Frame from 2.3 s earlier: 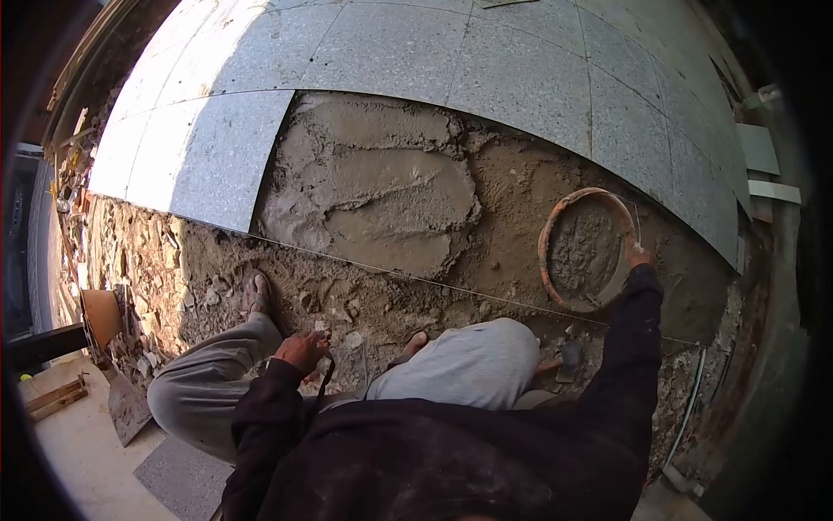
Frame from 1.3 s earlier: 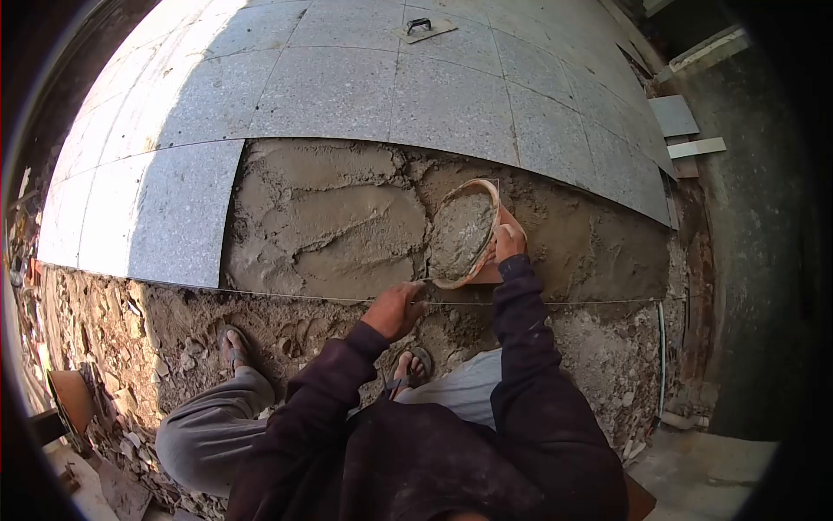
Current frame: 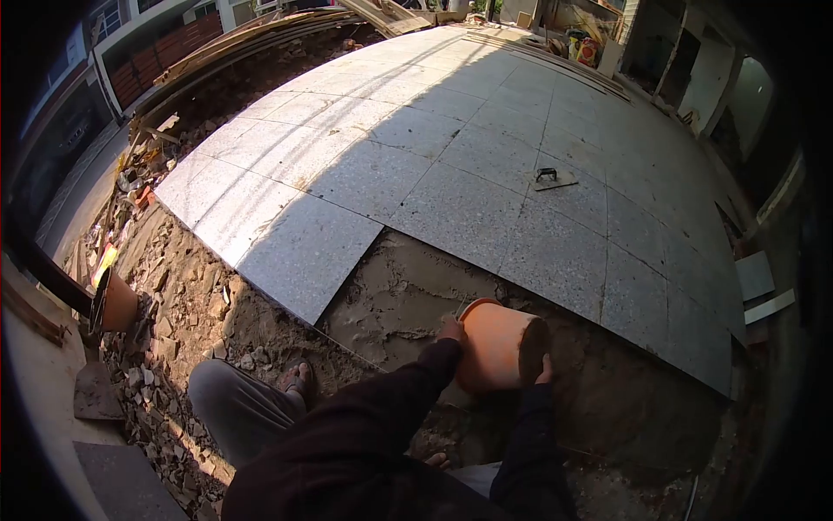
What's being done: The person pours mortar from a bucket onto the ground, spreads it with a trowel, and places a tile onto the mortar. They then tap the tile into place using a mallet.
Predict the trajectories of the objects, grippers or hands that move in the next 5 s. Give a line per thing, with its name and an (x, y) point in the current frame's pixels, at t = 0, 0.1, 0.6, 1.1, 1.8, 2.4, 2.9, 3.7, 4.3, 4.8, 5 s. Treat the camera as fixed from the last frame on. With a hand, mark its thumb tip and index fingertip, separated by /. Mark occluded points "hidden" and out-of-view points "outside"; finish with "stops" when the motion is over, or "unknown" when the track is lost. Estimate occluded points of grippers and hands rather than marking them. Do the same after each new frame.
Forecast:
orange plastic bucket: (501, 346) (510, 350) (572, 352) (613, 359) (422, 332) (196, 344) (186, 322) stops
pointed trowel with pale handle: hidden hidden hidden hidden hidden hidden hidden hidden (529, 415) (370, 300) (365, 298)
left hand: (462, 320)/(455, 324) (474, 321)/(466, 324) (531, 328)/(523, 333) (564, 338)/(555, 342) (393, 290)/(379, 288) (189, 321)/(182, 320) (301, 330)/(304, 328) (378, 378)/(372, 372) (344, 314)/(345, 306) (321, 270)/(327, 261) (312, 247)/(315, 239)
right hand: (546, 355)/(533, 353) (554, 361)/(540, 357) (629, 371)/(624, 365) (639, 385)/(635, 376) (609, 329)/(594, 318) (543, 328)/(537, 325) (588, 431)/(594, 422) (470, 501)/(477, 503) (526, 424)/(534, 416) (354, 310)/(373, 307) (350, 307)/(367, 308)

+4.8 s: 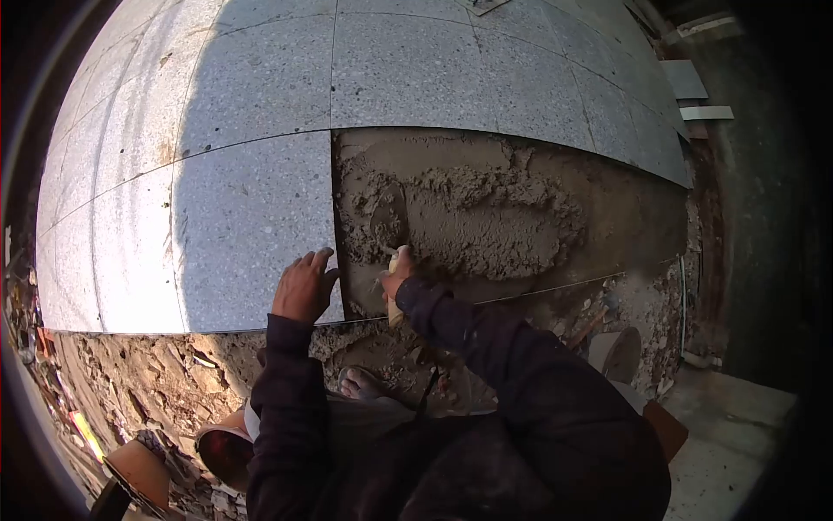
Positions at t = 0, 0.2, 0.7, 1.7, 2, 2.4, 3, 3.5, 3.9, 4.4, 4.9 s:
pointed trowel with pale handle: (391, 245) (390, 251) (396, 193) (423, 208) (392, 174) (378, 164) (369, 176) (418, 248) (407, 289) (368, 203) (445, 228)
left hand: (333, 273)/(329, 253) (296, 255)/(288, 237) (303, 268)/(293, 242) (359, 256)/(360, 225) (356, 261)/(355, 229) (364, 260)/(364, 227) (355, 260)/(351, 220) (318, 260)/(302, 219) (315, 259)/(298, 218) (325, 256)/(308, 214) (327, 258)/(313, 214)
right hand: (383, 272)/(398, 250) (386, 277)/(399, 259) (407, 215)/(411, 201) (433, 224)/(437, 210) (412, 192)/(412, 180) (380, 173)/(384, 173) (378, 188)/(379, 186) (433, 261)/(428, 253) (428, 296)/(421, 286) (381, 232)/(383, 224) (466, 247)/(455, 239)

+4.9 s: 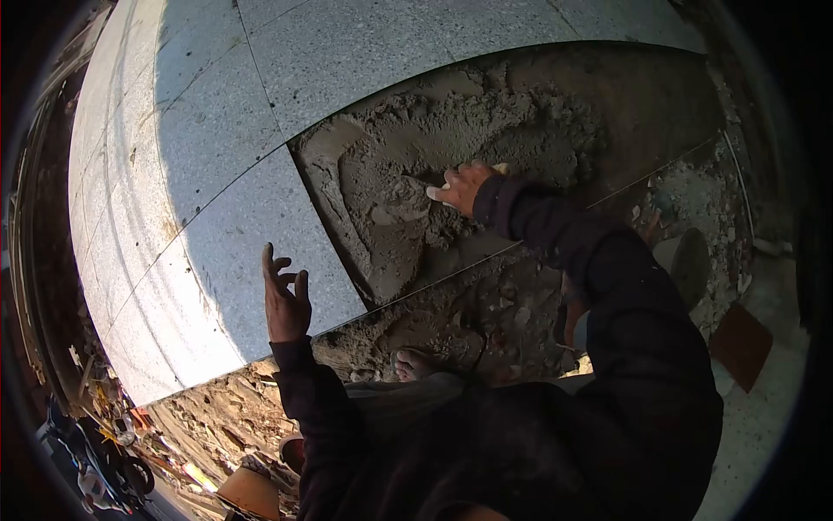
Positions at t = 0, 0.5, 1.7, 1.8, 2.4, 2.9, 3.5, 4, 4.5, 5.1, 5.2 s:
pointed trowel with pale handle: (423, 190) (413, 121) (423, 244) (445, 241) (502, 175) (540, 193) (416, 263) (449, 247) (516, 192) (496, 114) (498, 128)
left hand: (302, 273)/(268, 244) (315, 266)/(281, 234) (320, 276)/(289, 243) (317, 277)/(285, 243) (333, 271)/(311, 233) (335, 269)/(310, 230) (330, 266)/(301, 232) (325, 268)/(295, 233) stops
right hand: (453, 202)/(440, 196) (433, 136)/(434, 133) (450, 237)/(437, 227) (478, 237)/(461, 229) (516, 186)/(512, 176) (569, 196)/(560, 182) (426, 286)/(431, 273) (478, 257)/(474, 245) (544, 212)/(542, 194) (503, 131)/(503, 122) (504, 152)/(499, 149)

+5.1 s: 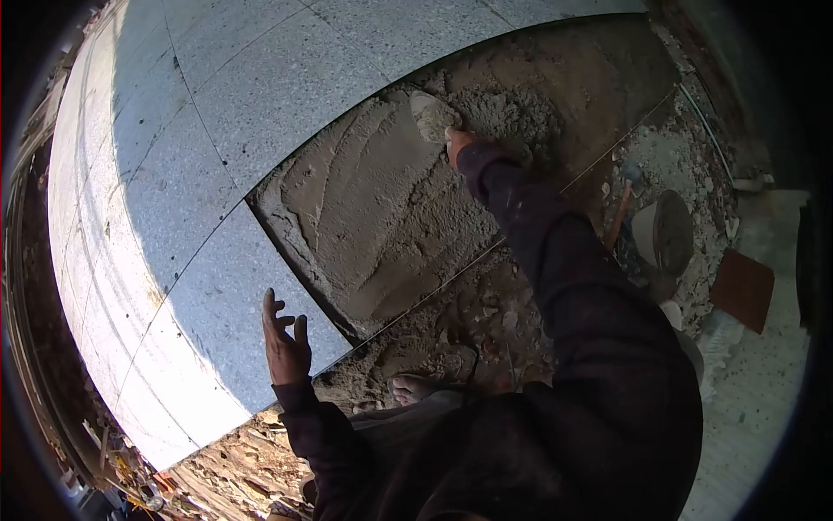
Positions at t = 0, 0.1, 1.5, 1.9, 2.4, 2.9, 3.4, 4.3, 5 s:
pointed trowel with pale handle: (440, 126) (442, 141) (416, 117) (432, 100) (476, 161) (524, 151) (539, 172) (448, 241) (504, 155)
left hand: (298, 319)/(264, 290) (297, 321)/(265, 292) (404, 462)/(362, 457) (413, 514)/(363, 520) (427, 481)/(381, 473) (430, 473)/(394, 461) (428, 479)/(393, 465) (420, 483)/(385, 474) (419, 478)/(385, 466)
right hand: (450, 142)/(449, 133) (452, 165)/(447, 162) (434, 116)/(431, 118) (453, 102)/(447, 105) (503, 169)/(494, 162) (517, 149)/(514, 146) (535, 176)/(533, 169) (475, 227)/(462, 225) (505, 171)/(501, 164)

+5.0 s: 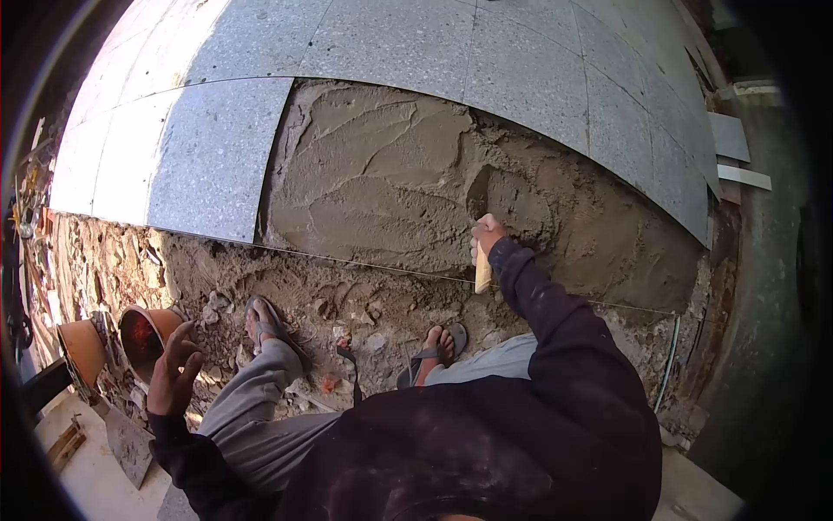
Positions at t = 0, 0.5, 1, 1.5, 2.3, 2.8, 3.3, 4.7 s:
pointed trowel with pale handle: (483, 219) (397, 209) (346, 229) (340, 200) (340, 131) (329, 142) (520, 214) (324, 115)
left hand: (199, 358)/(188, 324) (200, 362)/(187, 326) (189, 372)/(172, 337) (187, 383)/(170, 350) (186, 394)/(172, 362) (191, 391)/(180, 360) (197, 387)/(189, 360) (189, 402)/(175, 371)
right hand: (472, 230)/(475, 224) (405, 224)/(411, 218) (337, 233)/(346, 224) (365, 194)/(354, 194) (335, 144)/(341, 143) (331, 153)/(340, 149) (511, 236)/(522, 225) (329, 123)/(339, 124)

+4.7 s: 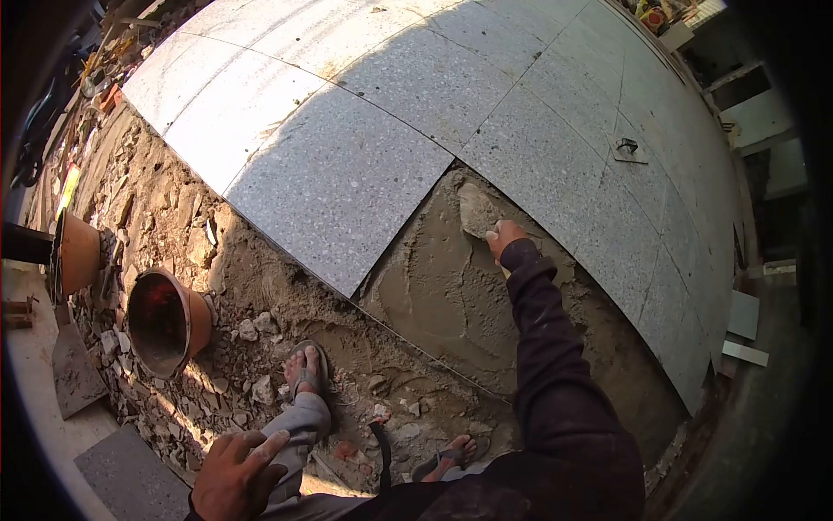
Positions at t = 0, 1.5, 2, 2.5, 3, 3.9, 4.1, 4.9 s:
pointed trowel with pale handle: (484, 221) (592, 298) (471, 197) (438, 234) (396, 325) (466, 255) (470, 206) (534, 271)
left hand: (285, 476)/(282, 440) (301, 480)/(308, 449) (332, 504)/(341, 474) (306, 502)/(325, 478) (329, 506)/(359, 484) (339, 511)/(353, 485) (349, 505)/(362, 477) (372, 505)/(402, 476)
right hand: (487, 233)/(492, 237) (600, 303)/(600, 307) (472, 207)/(472, 194) (434, 245)/(434, 233) (395, 339)/(395, 321) (459, 268)/(463, 255) (449, 217)/(456, 212) (516, 277)/(521, 271)

